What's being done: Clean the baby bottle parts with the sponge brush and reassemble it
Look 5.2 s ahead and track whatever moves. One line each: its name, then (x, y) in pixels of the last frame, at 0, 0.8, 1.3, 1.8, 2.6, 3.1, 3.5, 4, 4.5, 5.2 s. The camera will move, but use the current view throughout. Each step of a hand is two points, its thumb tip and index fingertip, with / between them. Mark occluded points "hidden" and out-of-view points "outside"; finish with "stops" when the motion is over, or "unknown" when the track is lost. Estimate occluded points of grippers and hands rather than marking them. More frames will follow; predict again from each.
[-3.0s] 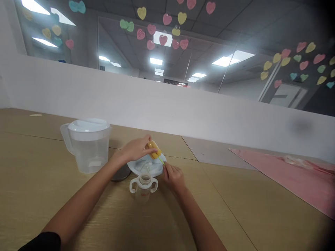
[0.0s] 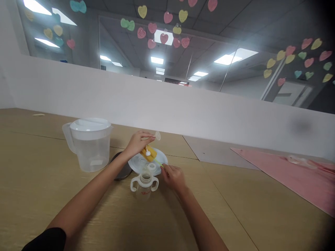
yellow sponge brush: (151, 155) (166, 144) (166, 144) (165, 145) (159, 150) (160, 153) (157, 151) (157, 150) (156, 151) (161, 148)
clear bottle cap: (145, 165) (145, 165) (145, 165) (145, 165) (148, 136) (153, 146) (132, 132) (124, 157) hidden hidden
weighted straw with clear disc: (153, 137) (133, 143) (119, 161) (118, 162) (114, 163) stops
left hand: (155, 137)/(155, 136) (131, 143)/(132, 142) (120, 158)/(123, 156) (140, 153)/(140, 151) (146, 130)/(147, 135) (156, 146)/(158, 143) (136, 134)/(134, 128) (125, 158)/(129, 153) (137, 156)/(140, 150) (143, 147)/(144, 146)
right hand: (162, 167)/(162, 168) (172, 160)/(170, 161) (172, 160)/(171, 162) (171, 161)/(170, 162) (166, 165)/(165, 166) (167, 167)/(165, 167) (165, 166)/(165, 166) (166, 166)/(166, 166) stops

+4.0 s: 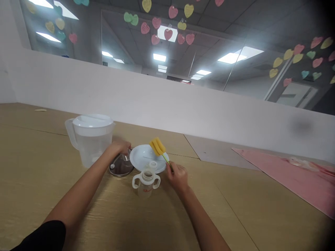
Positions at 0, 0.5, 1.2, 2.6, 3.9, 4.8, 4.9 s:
clear silicone nipple: hidden hidden (146, 144) hidden (121, 164) stops
white screw ring: (153, 165) (153, 165) (153, 165) (153, 165) (153, 164) (155, 141) (155, 139)
left hand: (126, 155)/(130, 150) (139, 154)/(142, 148) (145, 145)/(146, 143) unknown

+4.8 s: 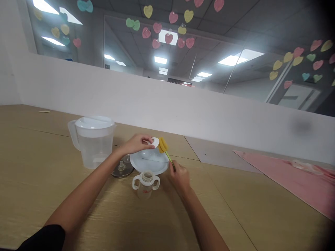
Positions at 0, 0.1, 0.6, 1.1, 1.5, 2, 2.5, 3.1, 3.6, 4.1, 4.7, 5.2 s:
yellow sponge brush: (164, 147) (162, 151) (159, 151) (158, 152) (162, 149) (168, 144) (170, 142) (155, 145) (150, 146) (158, 155) (173, 150) (171, 158)
baby bottle with white handles: (146, 185) (146, 185) (146, 185) (146, 185) (146, 185) (146, 186) (145, 189) (138, 143) (134, 140) (146, 145) (140, 146) (153, 155)
white screw ring: (155, 142) (155, 140) (127, 153) (119, 166) stops
left hand: (155, 147)/(152, 146) (156, 145)/(152, 143) (126, 156)/(131, 148) (126, 168)/(123, 161) (136, 149)/(131, 152) (148, 192)/(152, 177) (146, 195)/(150, 177) (142, 150)/(146, 138) (138, 142)/(146, 134) (153, 149)/(157, 148) (140, 144)/(149, 136) (160, 155)/(159, 130)
right hand: (171, 162)/(171, 165) (169, 164)/(169, 165) (169, 165)/(169, 166) (168, 166)/(168, 165) (170, 164)/(170, 164) (176, 163)/(173, 155) (176, 163)/(174, 156) (170, 165)/(166, 156) (170, 163)/(162, 156) (169, 166)/(161, 157) (185, 165)/(180, 157) (176, 171)/(174, 170)

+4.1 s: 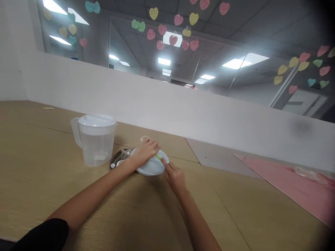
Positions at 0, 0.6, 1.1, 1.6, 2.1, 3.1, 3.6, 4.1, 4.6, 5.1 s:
yellow sponge brush: (158, 155) (173, 152) (171, 159) stops
baby bottle with white handles: (147, 146) (141, 146) (153, 155) (153, 182) (152, 187) (149, 186) stops
weighted straw with clear disc: (118, 159) (118, 159) (118, 159) (118, 159) (118, 159) (120, 156) (127, 149) (142, 147) (145, 152) (152, 159)
thin wire straw brush: (152, 161) (152, 161) (152, 161) (152, 161) (152, 161) (159, 160) (162, 163) (148, 165) (149, 164) (157, 169)
left hand: (153, 149)/(158, 149) (140, 144)/(150, 137) (160, 155)/(160, 131) (155, 184)/(170, 158) (155, 189)/(161, 175) (126, 159)/(123, 158) (124, 149)/(127, 148) (146, 145)/(148, 148) (149, 150)/(152, 153) (156, 156)/(156, 158)
right hand: (169, 167)/(161, 158) (184, 167)/(180, 159) (175, 173)/(174, 172) (170, 173)/(171, 173) (172, 161)/(169, 169) (171, 158)/(170, 158) (176, 158)/(173, 160) (152, 196)/(149, 204) (152, 188)/(148, 195) (157, 187)/(153, 188)

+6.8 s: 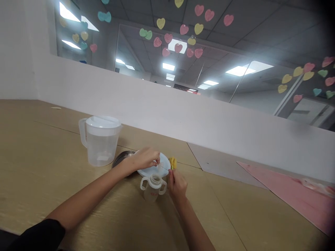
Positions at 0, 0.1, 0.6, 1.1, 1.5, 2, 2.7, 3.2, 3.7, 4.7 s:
weighted straw with clear disc: (156, 165) (160, 168) (156, 163) (153, 161) (151, 158) (147, 158) (151, 159) (170, 162) (161, 175) (154, 183)
thin wire straw brush: (164, 168) (165, 170) (164, 168) (163, 167) (163, 166) hidden hidden hidden hidden (156, 164)
left hand: (156, 164)/(158, 165) (158, 167)/(160, 168) (158, 163)/(158, 163) (155, 161)/(155, 160) (154, 159)/(154, 158) (149, 156)/(149, 157) (155, 156)/(157, 157) (168, 163)/(170, 164) (160, 180)/(162, 176) (122, 160)/(123, 159)
right hand: (170, 171)/(168, 178) (167, 171)/(167, 178) (169, 173)/(168, 182) (172, 172)/(171, 183) (174, 172)/(173, 183) (188, 170)/(184, 181) (171, 167)/(170, 174) (171, 168)/(169, 173) (170, 167)/(169, 175) (175, 164)/(175, 165)

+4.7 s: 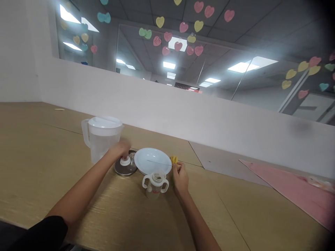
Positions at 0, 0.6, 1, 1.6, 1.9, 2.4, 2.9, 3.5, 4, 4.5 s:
clear silicone nipple: (125, 158) (162, 168) (166, 168) (165, 167) (165, 167) (170, 164) (171, 166) (166, 167) (159, 171) (159, 171)
white screw ring: (125, 161) (163, 173) (168, 172) (166, 171) (168, 171) (172, 168) (171, 170) (165, 172) (158, 176) (158, 176)
left hand: (124, 159)/(125, 158) (159, 166)/(157, 167) (165, 166)/(164, 167) (162, 167)/(165, 164) (166, 175)/(168, 165) (171, 171)/(170, 160) (154, 185)/(153, 164) (155, 192)/(156, 170) (153, 190)/(156, 170) (153, 190)/(153, 174)
right hand: (176, 163)/(176, 164) (158, 175)/(165, 162) (161, 173)/(171, 163) (160, 174)/(169, 164) (162, 172)/(171, 163) (166, 169)/(175, 161) (168, 167)/(170, 165) (159, 170)/(167, 167) (155, 177)/(160, 170) (164, 177)/(163, 178)

